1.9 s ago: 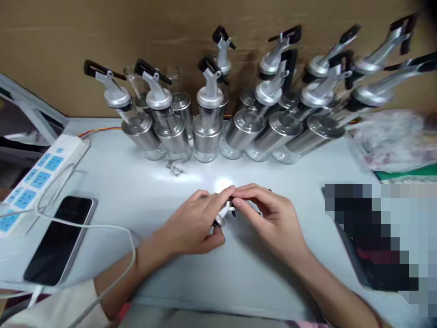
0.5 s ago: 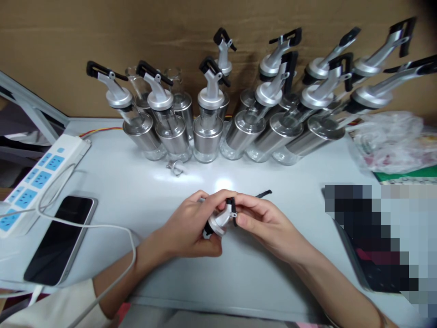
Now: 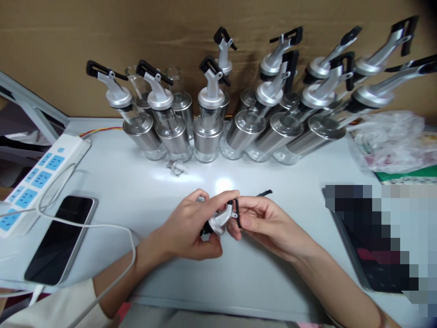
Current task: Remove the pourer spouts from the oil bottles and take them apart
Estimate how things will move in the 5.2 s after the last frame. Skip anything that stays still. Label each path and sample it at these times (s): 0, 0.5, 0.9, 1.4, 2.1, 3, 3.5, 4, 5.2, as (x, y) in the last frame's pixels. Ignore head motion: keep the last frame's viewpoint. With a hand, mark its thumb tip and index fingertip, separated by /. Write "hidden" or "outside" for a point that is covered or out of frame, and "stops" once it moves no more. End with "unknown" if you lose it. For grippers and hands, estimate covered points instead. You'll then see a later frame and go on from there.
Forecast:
silver pourer spout with black lever: (222, 220) (223, 226) (224, 229) (226, 229) (226, 236) (159, 54) hidden hidden (273, 93)
glass oil bottle with steel sleeve: (182, 109) (182, 109) (182, 109) (182, 109) (182, 109) (172, 106) hidden (237, 188) (227, 212)
left hand: (209, 233)/(245, 198) (208, 240)/(245, 208) (209, 242)/(245, 211) (211, 240)/(248, 203) (217, 236)/(239, 206) (222, 229)/(231, 230) (208, 214)/(221, 199) (239, 254)/(184, 174) (238, 259)/(229, 213)
right hand: (239, 219)/(227, 220) (240, 242)/(220, 223) (242, 250)/(223, 223) (228, 241)/(223, 227) (245, 245)/(224, 234) (176, 79)/(162, 58) unknown

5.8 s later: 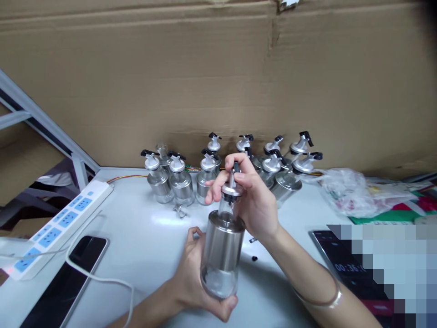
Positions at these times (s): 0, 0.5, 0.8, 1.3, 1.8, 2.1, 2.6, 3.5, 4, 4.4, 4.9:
silver pourer spout with black lever: (232, 185) (199, 167) (247, 149) (188, 162) (177, 164) (177, 160) stops
glass oil bottle with steel sleeve: (223, 246) (204, 217) (212, 189) (184, 188) (180, 186) stops
steel-sleeved oil bottle with spout: (182, 184) (182, 184) (182, 184) (177, 164) (189, 162) stops
silver pourer spout body: (181, 210) (181, 210) hidden hidden hidden hidden (215, 235) (225, 239) (222, 241) (220, 239) (223, 242)
small black nozzle cap: (255, 259) (255, 259) (255, 259) (255, 259) (255, 259) (255, 259) hidden hidden hidden (251, 255) (235, 233)
left hand: (233, 295)/(221, 256) (220, 254)/(206, 217) (200, 226)/(191, 201) (201, 222)/(205, 219) (193, 220)/(196, 206) (190, 226)/(200, 204) (207, 235)/(220, 226) (222, 249)/(226, 235) (212, 239)/(219, 241) (213, 241)/(220, 241) (214, 242)/(221, 243)
right hand: (231, 174)/(230, 171) (191, 204)/(191, 177) (209, 179)/(217, 159) (176, 181)/(180, 166) (173, 179)/(172, 161) (190, 200)/(179, 186) (225, 244)/(219, 241) (226, 245)/(227, 261) (248, 249)/(243, 245) (255, 253)/(248, 260) (237, 237)/(229, 231)

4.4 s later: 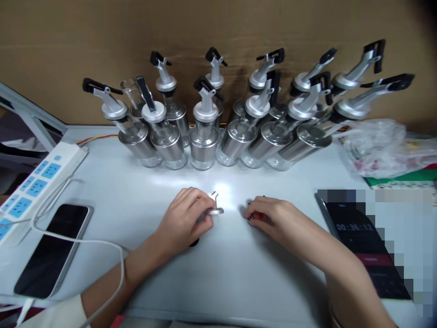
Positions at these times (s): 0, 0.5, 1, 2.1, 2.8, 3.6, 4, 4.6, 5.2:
silver pourer spout body: (215, 205) (218, 208) (222, 211) (225, 215) (226, 220) (244, 216) (234, 238) (251, 213) (247, 217)
black ribbed rubber stopper: (194, 242) (194, 242) hidden hidden hidden hidden hidden (221, 199) (216, 203)
small black nozzle cap: (249, 218) (233, 199) (234, 200) (237, 205) (238, 209) (252, 200) (237, 218) (258, 197) (252, 202)
left hand: (207, 208)/(216, 209) (208, 210)/(216, 212) (212, 214)/(220, 217) (213, 220)/(223, 221) (214, 224)/(225, 226) (217, 218)/(217, 219) (209, 219)/(207, 216) (205, 202)/(209, 198) (205, 202)/(207, 207)
right hand: (253, 217)/(246, 223) (235, 203)/(226, 197) (238, 204)/(242, 184) (238, 201)/(224, 200) (237, 206)/(224, 211) (249, 196)/(239, 207) (231, 213)/(226, 224) (254, 193)/(250, 204) (250, 197)/(241, 208)

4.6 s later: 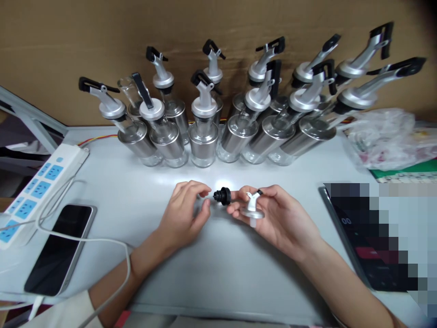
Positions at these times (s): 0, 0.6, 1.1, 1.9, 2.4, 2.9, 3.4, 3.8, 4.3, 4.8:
silver pourer spout body: (253, 209) (249, 212) (254, 211) (254, 205) (254, 202) (244, 195) (237, 195) (237, 194) (234, 196) (235, 203)
black ribbed rubber stopper: (223, 196) (218, 199) (223, 202) (225, 204) (226, 206) (226, 206) (227, 207) (226, 206) (225, 203) (227, 213)
small black nozzle cap: (259, 192) (253, 198) (260, 196) (257, 192) (258, 191) (263, 186) (256, 188) (256, 187) (254, 189) (248, 193)
left hand: (206, 199)/(211, 195) (207, 199)/(208, 204) (209, 200)/(210, 206) (214, 206)/(215, 208) (213, 208)/(213, 213) (213, 209)/(212, 215) (213, 208)/(214, 215) (212, 208)/(213, 214) (211, 206)/(212, 211) (218, 219)/(236, 198)
right hand: (255, 188)/(251, 200) (251, 193)/(243, 204) (254, 188)/(250, 200) (254, 185)/(248, 193) (254, 185)/(249, 194) (260, 180)/(249, 184) (256, 183)/(243, 187) (256, 184)/(244, 185) (253, 186)/(242, 187) (250, 188)/(235, 192)

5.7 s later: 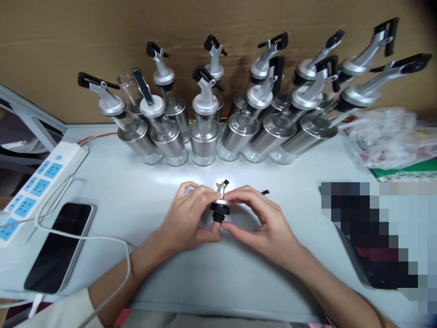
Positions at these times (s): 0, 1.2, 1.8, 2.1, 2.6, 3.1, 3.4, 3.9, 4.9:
silver pourer spout body: (221, 196) (221, 203) (222, 200) (223, 203) (226, 196) (222, 200) (220, 201) (220, 203) (220, 214)
black ribbed rubber stopper: (219, 212) (220, 217) (220, 212) (222, 209) (227, 204) (222, 208) (220, 209) (220, 211) (220, 223)
left hand: (215, 218)/(225, 200) (218, 221)/(222, 212) (221, 219)/(227, 201) (223, 217)/(227, 201) (221, 210)/(221, 199) (217, 215)/(216, 209) (216, 215)/(212, 214) (217, 216)/(212, 216) (215, 229)/(206, 228)
right hand: (224, 221)/(222, 202) (224, 224)/(224, 211) (228, 219)/(229, 206) (229, 220)/(225, 197) (229, 216)/(229, 199) (229, 215)/(222, 201) (228, 219)/(221, 200) (229, 219)/(219, 202) (232, 231)/(225, 222)

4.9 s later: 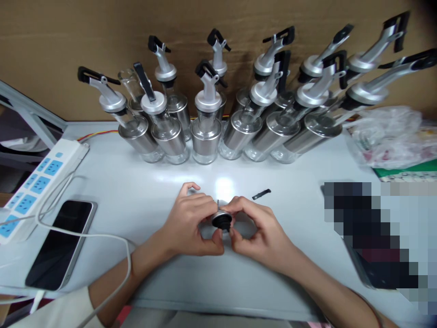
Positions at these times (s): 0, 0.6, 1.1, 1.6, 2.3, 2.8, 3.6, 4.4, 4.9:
silver pourer spout body: (221, 212) (224, 204) (222, 191) (216, 193) (213, 199) (212, 203) (215, 205) stops
black ribbed rubber stopper: (222, 221) (229, 215) (223, 202) (213, 206) hidden hidden hidden (210, 217) (210, 216)
small black nozzle cap: hidden hidden (214, 179) (213, 181) (219, 188) (219, 193) stops
black plastic spout lever: (262, 193) (262, 193) (262, 193) (247, 191) (234, 188) (231, 191) (227, 196) (224, 200) (229, 193)
left hand: (216, 228)/(208, 227) (220, 226)/(222, 214) (224, 209)/(225, 193) (208, 208)/(221, 201) (200, 210)/(214, 207) (203, 214)/(220, 188) (206, 217)/(227, 183) (211, 216)/(228, 192) (210, 217)/(224, 178)
right hand: (233, 230)/(226, 220) (236, 223)/(230, 207) (231, 209)/(227, 198) (243, 194)/(242, 195) (248, 194)/(241, 198) (243, 200)/(237, 197) (237, 206)/(232, 206) (230, 211)/(229, 208) (242, 202)/(236, 202)

